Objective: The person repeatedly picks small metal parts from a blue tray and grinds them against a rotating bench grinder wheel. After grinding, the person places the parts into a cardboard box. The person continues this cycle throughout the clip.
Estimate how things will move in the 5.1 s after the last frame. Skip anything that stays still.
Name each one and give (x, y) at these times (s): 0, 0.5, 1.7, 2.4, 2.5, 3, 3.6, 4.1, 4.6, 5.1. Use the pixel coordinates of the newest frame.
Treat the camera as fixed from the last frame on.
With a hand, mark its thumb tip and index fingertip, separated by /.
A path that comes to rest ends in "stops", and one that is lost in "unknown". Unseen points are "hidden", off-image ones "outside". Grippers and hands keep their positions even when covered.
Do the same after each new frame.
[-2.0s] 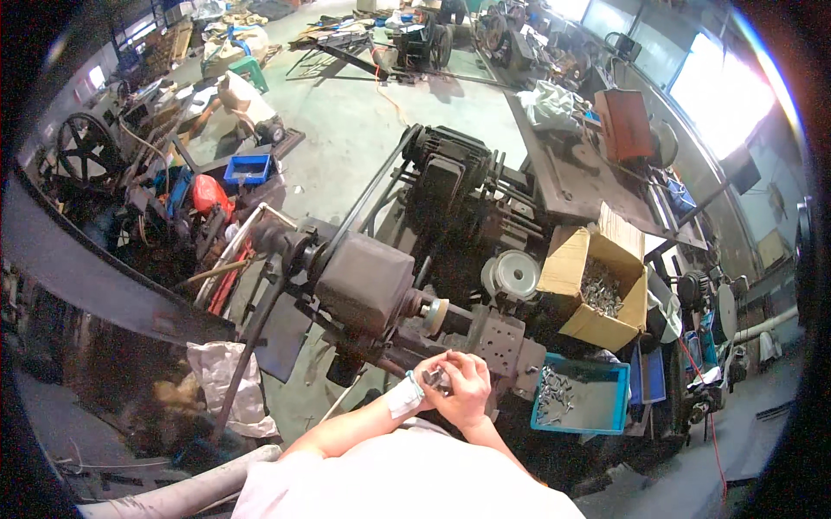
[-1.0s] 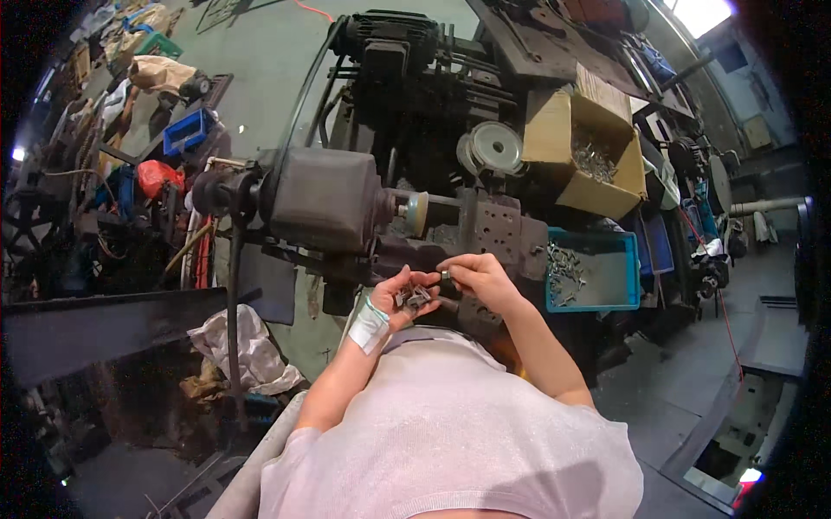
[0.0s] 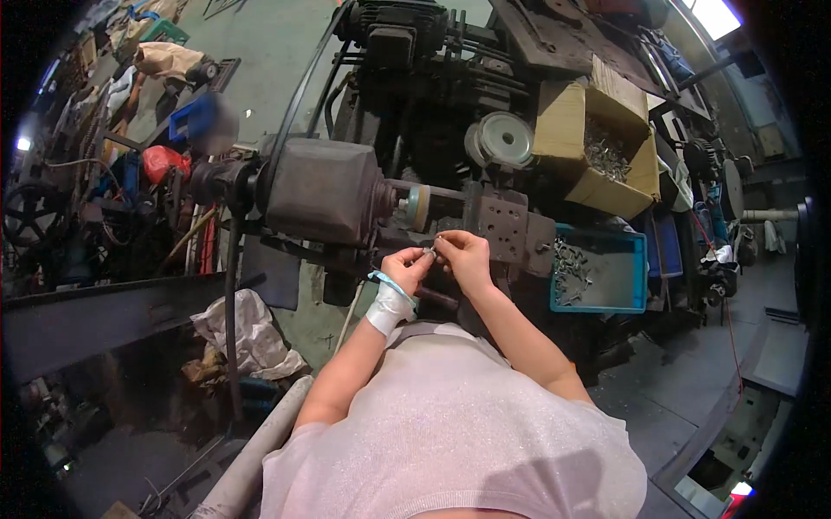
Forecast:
small metal part: (430, 250) (422, 235) (426, 238) (442, 214) hidden hidden hidden hidden hidden hidden
left hand: (431, 255)/(431, 256) (423, 237)/(424, 243) (425, 244)/(424, 256) (436, 264)/(437, 271) (425, 283)/(430, 285) (400, 298)/(412, 301) (417, 342)/(430, 329) (452, 390)/(460, 377) (469, 430)/(473, 420) (420, 419)/(428, 411)
right hand: (438, 240)/(437, 240) (429, 224)/(428, 223) (431, 230)/(430, 228) (463, 219)/(461, 217) (488, 224)/(484, 223) (509, 252)/(504, 251) (436, 317)/(432, 312) (449, 375)/(447, 374) (461, 423)/(461, 421) (414, 416)/(415, 408)

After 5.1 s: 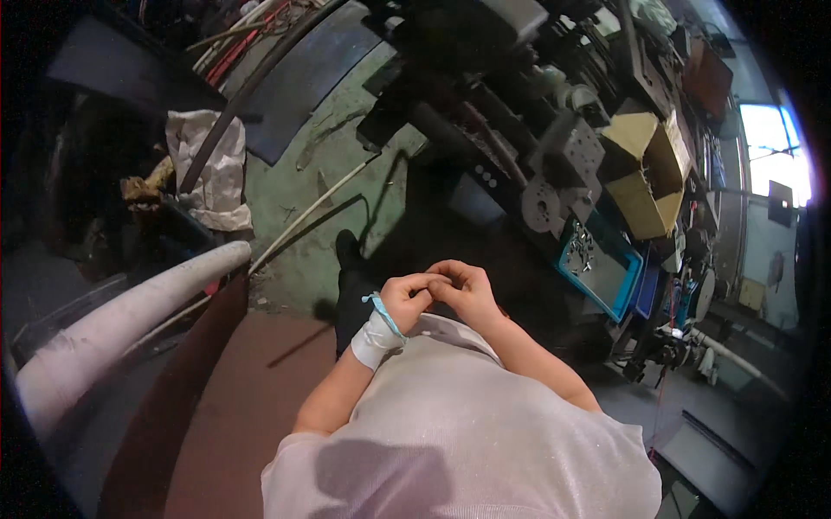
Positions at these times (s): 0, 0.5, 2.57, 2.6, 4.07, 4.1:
left hand: (430, 294)/(444, 286) (405, 291)/(412, 289) (370, 264)/(369, 252) (370, 264)/(370, 254) (547, 165)/(541, 162) (546, 166)/(541, 159)
right hand: (430, 283)/(429, 277) (401, 281)/(401, 283) (490, 175)/(496, 176) (485, 182)/(490, 185) (568, 160)/(562, 157) (567, 159)/(562, 155)

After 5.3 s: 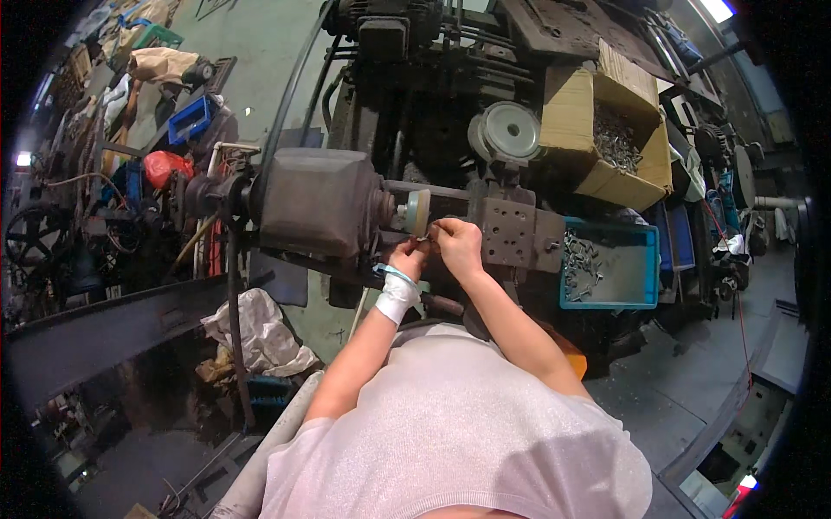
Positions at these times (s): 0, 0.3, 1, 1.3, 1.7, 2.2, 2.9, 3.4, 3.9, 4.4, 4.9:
small metal part: (425, 236) (424, 237) (433, 245) (427, 245) (424, 237) (447, 252) hidden hidden hidden hidden hidden
small metal part: hidden hidden hidden hidden hidden hidden (428, 260) (422, 238) (423, 235) (429, 245) (423, 237)
left hand: (424, 243)/(426, 244) (425, 243)/(428, 244) (424, 251)/(427, 255) (428, 251)/(427, 252) (426, 240)/(426, 243) (410, 256)/(418, 251) (427, 268)/(426, 263) (424, 242)/(423, 242) (425, 240)/(423, 241) (418, 249)/(422, 257) (426, 239)/(425, 243)
right hand: (433, 229)/(432, 227) (433, 228)/(432, 226) (440, 244)/(434, 238) (435, 237)/(435, 236) (435, 227)/(433, 225) (452, 238)/(450, 236) (438, 258)/(439, 252) (433, 231)/(433, 227) (433, 227)/(431, 224) (436, 242)/(433, 237) (431, 227)/(430, 225)

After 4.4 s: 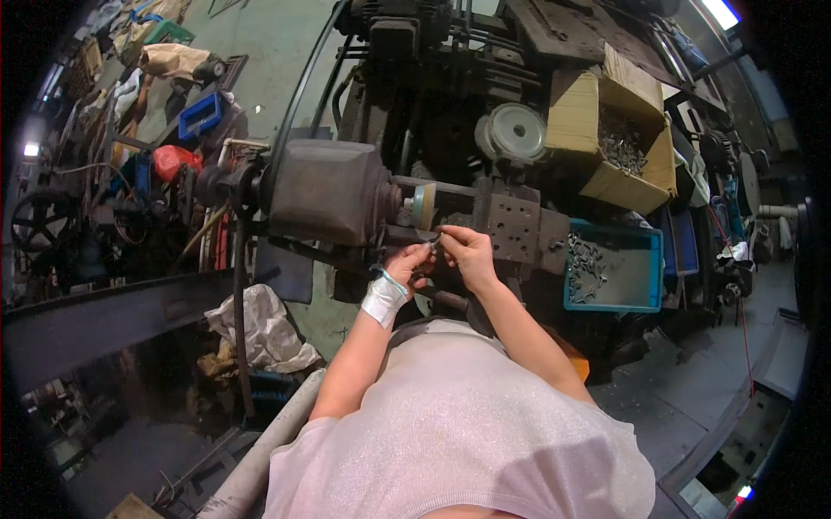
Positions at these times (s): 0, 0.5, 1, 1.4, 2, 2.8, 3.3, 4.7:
small metal part: hidden hidden hidden hidden (437, 269) (429, 235) stops
left hand: (424, 244)/(428, 251) (432, 234)/(431, 238) (426, 240)/(432, 244) (415, 253)/(429, 247) (433, 274)/(433, 266) (429, 242)/(429, 242) (429, 235)/(429, 236) (431, 236)/(429, 231)
right hand: (442, 237)/(439, 232) (438, 223)/(436, 221) (442, 227)/(439, 224) (430, 274)/(427, 262) (440, 277)/(450, 271) (439, 231)/(440, 229) (439, 223)/(439, 220) (439, 221)/(438, 218)

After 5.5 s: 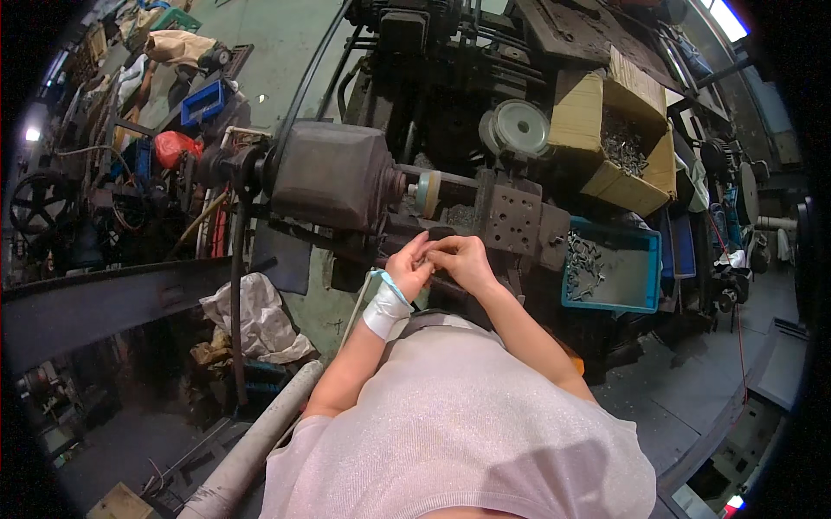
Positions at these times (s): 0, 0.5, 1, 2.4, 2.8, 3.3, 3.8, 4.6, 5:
small metal part: hidden (432, 234) (430, 221) (431, 221) (430, 220) (463, 261) hidden hidden hidden
small metal part: hidden hidden hidden hidden hidden hidden (425, 251) (432, 222) (432, 221)
left hand: (432, 260)/(426, 233) (434, 243)/(436, 242) (430, 222)/(433, 227) (429, 223)/(431, 225) (430, 223)/(432, 223) (396, 233)/(424, 230) (424, 257)/(423, 250) (431, 226)/(433, 226) (430, 225)/(433, 225)
right hand: (432, 253)/(431, 249) (442, 230)/(443, 227) (441, 213)/(442, 210) (442, 213)/(441, 212) (441, 212)/(440, 211) (454, 242)/(447, 241) (437, 253)/(439, 249) (442, 213)/(442, 212) (442, 214)/(441, 212)

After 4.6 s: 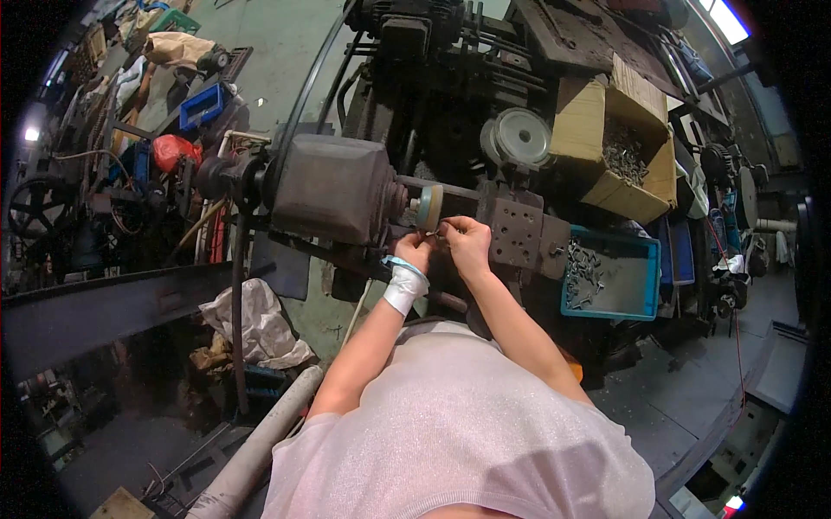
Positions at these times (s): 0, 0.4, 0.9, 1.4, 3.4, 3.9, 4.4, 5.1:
small metal part: hidden hidden hidden hidden (435, 258) (433, 236) (431, 234) (436, 248)
left hand: (432, 238)/(434, 237) (431, 237)/(434, 236) (432, 247)/(434, 251) (432, 236)/(434, 238) (432, 260)/(436, 260) (434, 243)/(437, 243) (431, 237)/(434, 237) (429, 247)/(430, 246)
right hand: (443, 225)/(442, 223) (443, 226)/(442, 223) (445, 238)/(444, 235) (443, 223)/(442, 221) (446, 252)/(444, 250) (444, 229)/(444, 230) (441, 225)/(439, 222) (444, 241)/(443, 238)

